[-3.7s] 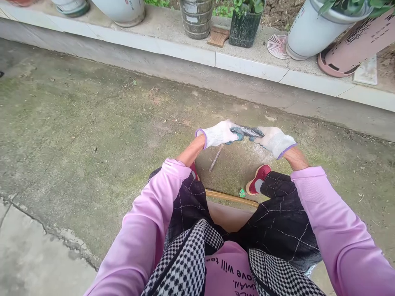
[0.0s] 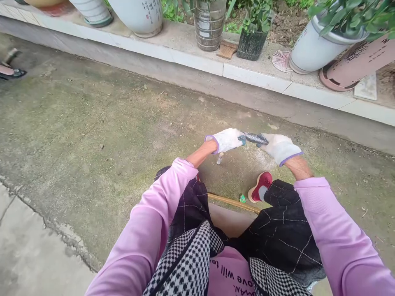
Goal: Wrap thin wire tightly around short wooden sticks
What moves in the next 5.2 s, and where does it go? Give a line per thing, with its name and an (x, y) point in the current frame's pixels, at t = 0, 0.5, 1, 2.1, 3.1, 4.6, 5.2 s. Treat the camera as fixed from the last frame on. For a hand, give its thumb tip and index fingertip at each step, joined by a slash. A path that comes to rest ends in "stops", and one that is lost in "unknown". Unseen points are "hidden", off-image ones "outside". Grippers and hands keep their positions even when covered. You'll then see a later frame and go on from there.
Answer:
thick wire-wrapped wooden stick: (253, 138) (255, 146) (250, 125) (245, 128) (246, 126) (255, 147) (269, 123)
right hand: (260, 146)/(259, 143) (258, 156)/(258, 153) (251, 135)/(252, 132) (250, 135)/(247, 131) (249, 134)/(248, 131) (266, 156)/(261, 155) (274, 136)/(267, 139)

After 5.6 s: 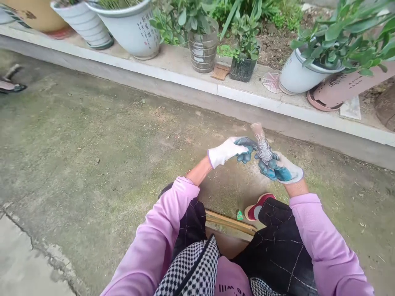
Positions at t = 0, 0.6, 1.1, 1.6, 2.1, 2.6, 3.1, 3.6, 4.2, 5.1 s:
thick wire-wrapped wooden stick: (263, 147) (253, 149) (254, 143) (253, 142) (260, 139) (252, 148) (253, 155) (248, 166) (264, 139) (246, 167)
left hand: (254, 152)/(256, 151) (248, 152)/(248, 153) (247, 152)/(249, 153) (247, 151)/(248, 153) (248, 151)/(249, 153) (247, 160)/(244, 164) (245, 160)/(244, 162) (244, 160)/(244, 159) (248, 165)/(252, 164) (240, 160)/(242, 161)
right hand: (270, 164)/(261, 164) (257, 161)/(254, 166) (256, 157)/(258, 161) (254, 155)/(257, 160) (258, 152)/(259, 152) (252, 156)/(253, 153) (257, 164)/(255, 162) (255, 177)/(252, 174) (261, 150)/(262, 148) (256, 178)/(255, 176)

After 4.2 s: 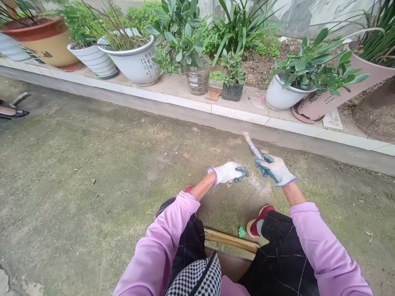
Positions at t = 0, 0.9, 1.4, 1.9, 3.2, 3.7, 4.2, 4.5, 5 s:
thick wire-wrapped wooden stick: (256, 151) (241, 180) (244, 176) (260, 149) (242, 160) (238, 181) (249, 149) (247, 153) (241, 162)
thin stick with wire: (230, 183) (231, 182) (232, 182) (240, 172) hidden (214, 186) (228, 181) (215, 180) (218, 177)
left hand: (243, 177)/(247, 176) (235, 173)/(237, 174) (240, 155)/(239, 155) (242, 165)/(247, 161) (233, 172)/(232, 175) (232, 172)/(236, 170) (238, 177)/(242, 177) (229, 165)/(232, 167) (234, 165)/(233, 166)
right hand: (254, 162)/(255, 161) (252, 190)/(251, 188) (251, 187)/(247, 183) (257, 164)/(257, 160) (249, 170)/(248, 166) (247, 193)/(246, 188) (248, 161)/(252, 159) unknown

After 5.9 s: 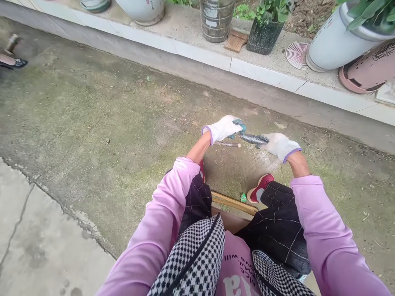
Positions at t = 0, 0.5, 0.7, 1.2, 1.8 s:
thick wire-wrapped wooden stick: (252, 139) (261, 123) (261, 118) (266, 120) (255, 139)
thin stick with wire: (228, 145) (223, 152) (235, 155) (225, 159) (227, 156)
left hand: (242, 130)/(242, 133) (248, 132)/(251, 134) (248, 136)/(253, 139) (248, 140)/(249, 144) (245, 134)/(246, 135)
right hand: (258, 148)/(257, 145) (259, 140)/(266, 139) (256, 135)/(263, 133) (261, 131)/(265, 129) (258, 153)/(258, 149)

